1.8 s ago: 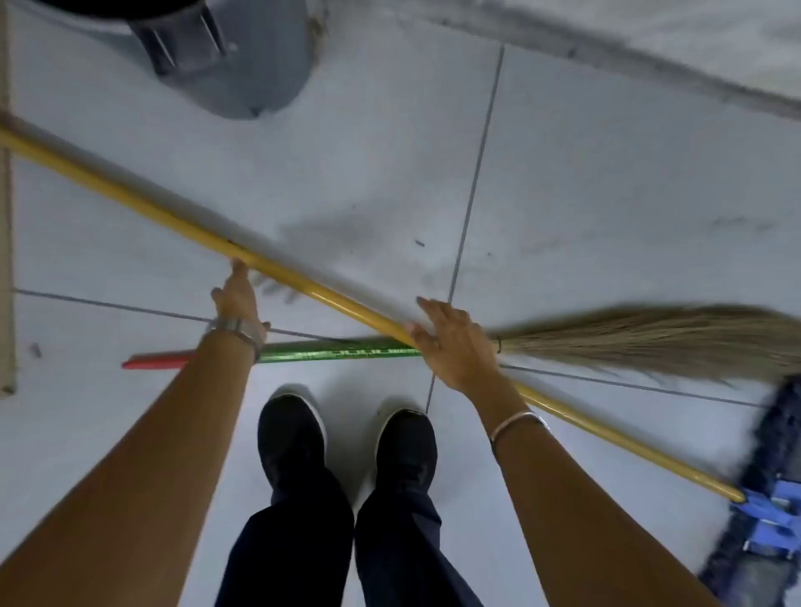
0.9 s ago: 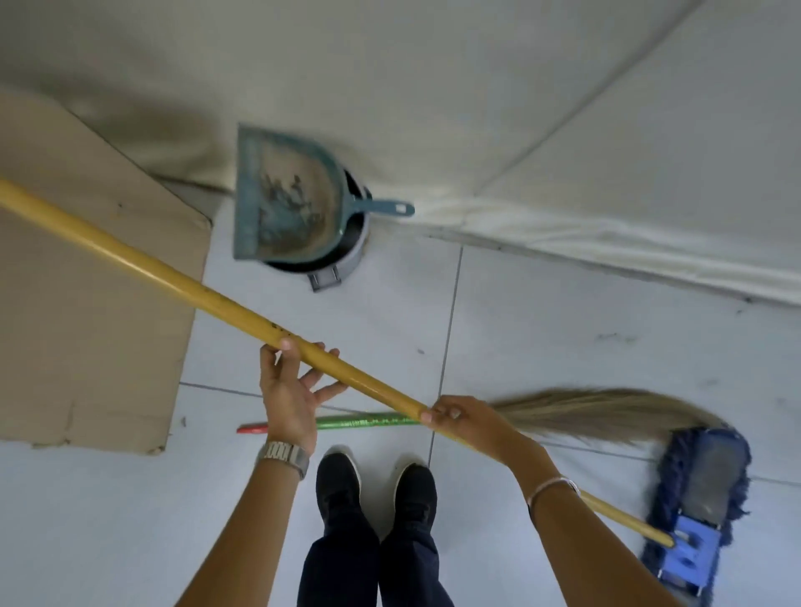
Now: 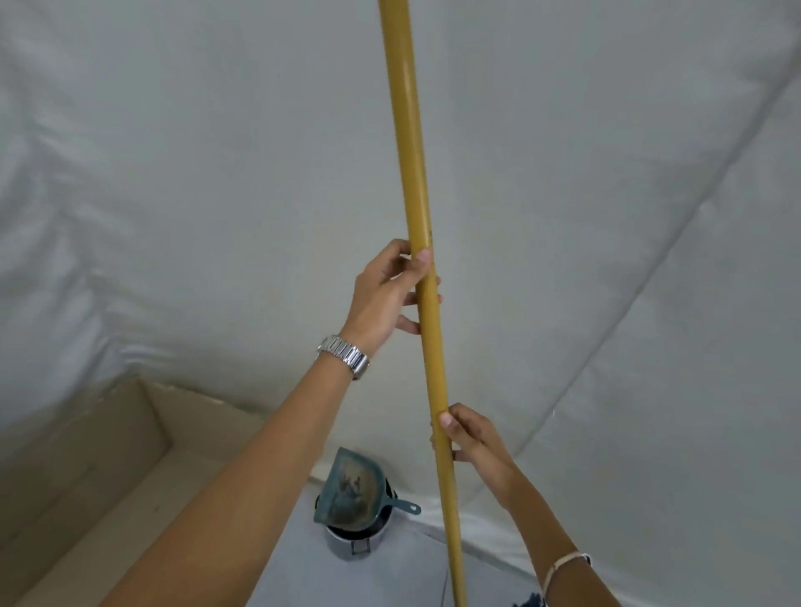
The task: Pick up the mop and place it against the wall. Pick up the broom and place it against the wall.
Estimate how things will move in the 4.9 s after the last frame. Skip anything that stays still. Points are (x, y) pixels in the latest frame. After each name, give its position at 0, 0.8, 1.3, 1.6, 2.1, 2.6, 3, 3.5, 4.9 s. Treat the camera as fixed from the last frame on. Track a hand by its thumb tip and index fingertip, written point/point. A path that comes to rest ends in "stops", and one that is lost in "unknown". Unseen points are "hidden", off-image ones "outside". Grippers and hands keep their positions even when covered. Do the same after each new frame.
blue flat mop with yellow handle: (437, 390) (99, 326) (76, 266) (122, 262) (171, 256) (194, 256) (278, 527) stops
left hand: (430, 251)/(429, 263) (101, 177)/(118, 188) (82, 180)/(105, 182) (122, 202)/(139, 204) (170, 205)/(177, 203) (189, 216)/(196, 202) (185, 237)/(192, 222) (167, 219)/(172, 204) (344, 524)/(341, 504)
right hand: (438, 415)/(437, 436) (149, 362)/(149, 348) (112, 305)/(108, 286) (144, 298)/(143, 284) (186, 286)/(184, 276) (207, 280)/(212, 277) (215, 296)/(225, 292) (186, 252)/(207, 237) (410, 578)/(426, 567)

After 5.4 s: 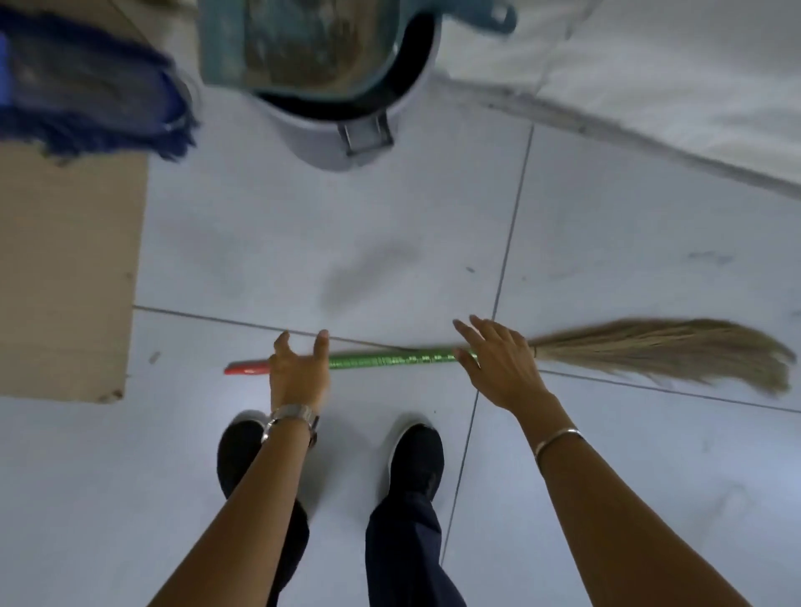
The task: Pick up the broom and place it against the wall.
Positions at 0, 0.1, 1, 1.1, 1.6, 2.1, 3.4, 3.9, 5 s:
straw broom with red and green handle: (532, 350) (532, 350) (544, 293) (587, 264) hidden hidden hidden hidden hidden
left hand: (325, 332)/(288, 332) (321, 348)/(302, 367) (257, 160)/(227, 150) (189, 21)/(151, 17) unknown
right hand: (456, 349)/(458, 319) (443, 357)/(446, 328) (445, 278)/(459, 257) (462, 262)/(474, 228) unknown

